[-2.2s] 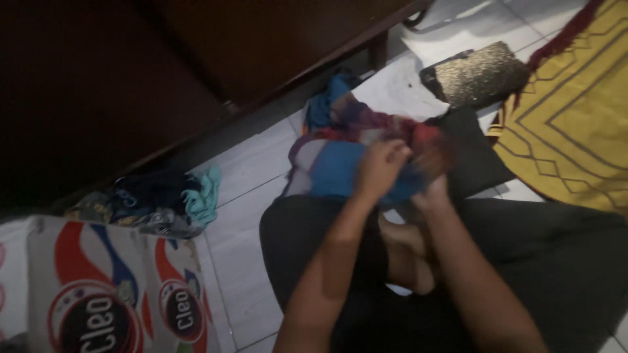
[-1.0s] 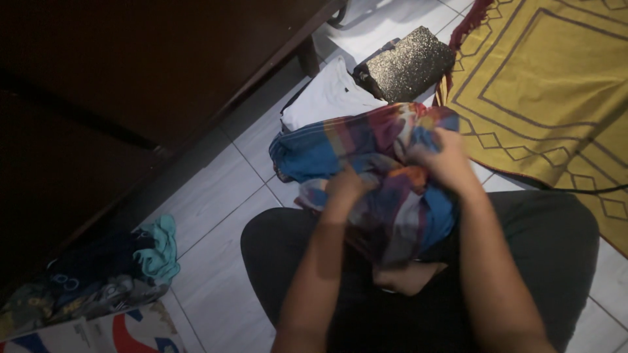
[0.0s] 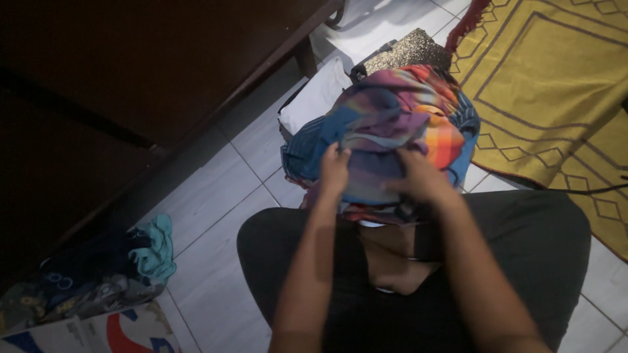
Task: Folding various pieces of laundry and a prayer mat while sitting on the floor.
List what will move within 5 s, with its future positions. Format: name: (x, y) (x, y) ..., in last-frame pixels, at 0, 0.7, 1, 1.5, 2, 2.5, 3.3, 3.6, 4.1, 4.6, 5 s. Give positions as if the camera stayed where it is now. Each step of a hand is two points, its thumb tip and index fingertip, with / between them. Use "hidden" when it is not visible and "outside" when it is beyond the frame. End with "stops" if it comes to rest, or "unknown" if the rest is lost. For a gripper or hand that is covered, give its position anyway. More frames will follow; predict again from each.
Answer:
multicolored plaid sarong: (388, 142) (385, 139) (378, 143) (381, 150) (384, 150) (391, 152) (385, 151) (385, 151) (384, 150) (361, 156) (380, 154)
left hand: (349, 149)/(341, 142) (336, 141)/(341, 137) (285, 137)/(298, 124) (276, 141)/(256, 146) (266, 144)/(243, 156) (374, 166)/(350, 140) (221, 167)/(222, 161) (226, 162)/(231, 158) (386, 176)/(382, 157) (242, 156)/(253, 139) (309, 143)/(273, 130)
right hand: (387, 183)/(397, 151) (413, 141)/(427, 121) (436, 150)/(436, 150) (600, 135)/(600, 133) (464, 133)/(465, 128) (456, 129)/(459, 126) (528, 135)/(533, 130) (512, 123)/(504, 124) (381, 193)/(370, 179) (442, 161)/(440, 152) (486, 124)/(470, 122)

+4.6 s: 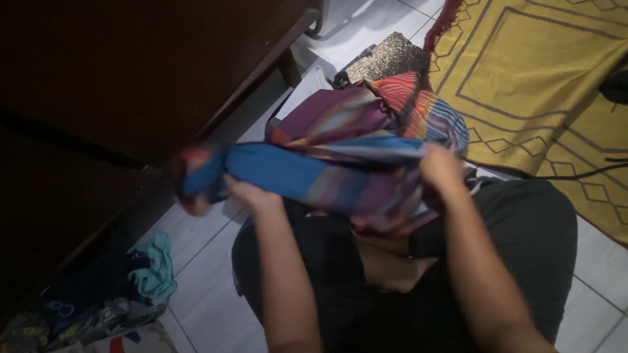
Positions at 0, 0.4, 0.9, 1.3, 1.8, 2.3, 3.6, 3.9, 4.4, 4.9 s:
multicolored plaid sarong: (348, 157) (364, 153) (368, 153) (364, 152) (363, 147) (367, 152) (366, 158) (352, 155) (351, 157) (350, 188)
left hand: (230, 166)/(241, 148) (294, 148)/(257, 138) (274, 158)/(267, 147) (274, 157)/(236, 151) (292, 158)/(293, 148) (290, 149)/(274, 132) (324, 159)/(306, 142) (354, 164)/(351, 138) (341, 166)/(351, 157) (322, 161)/(317, 139)
right hand: (428, 156)/(426, 148) (464, 116)/(448, 116) (500, 125)/(501, 110) (472, 122)/(478, 103) (496, 117)/(493, 107) (465, 121)/(467, 114) (425, 137)/(420, 130) (384, 188)/(376, 168) (398, 172)/(408, 126) (384, 202)/(359, 175)

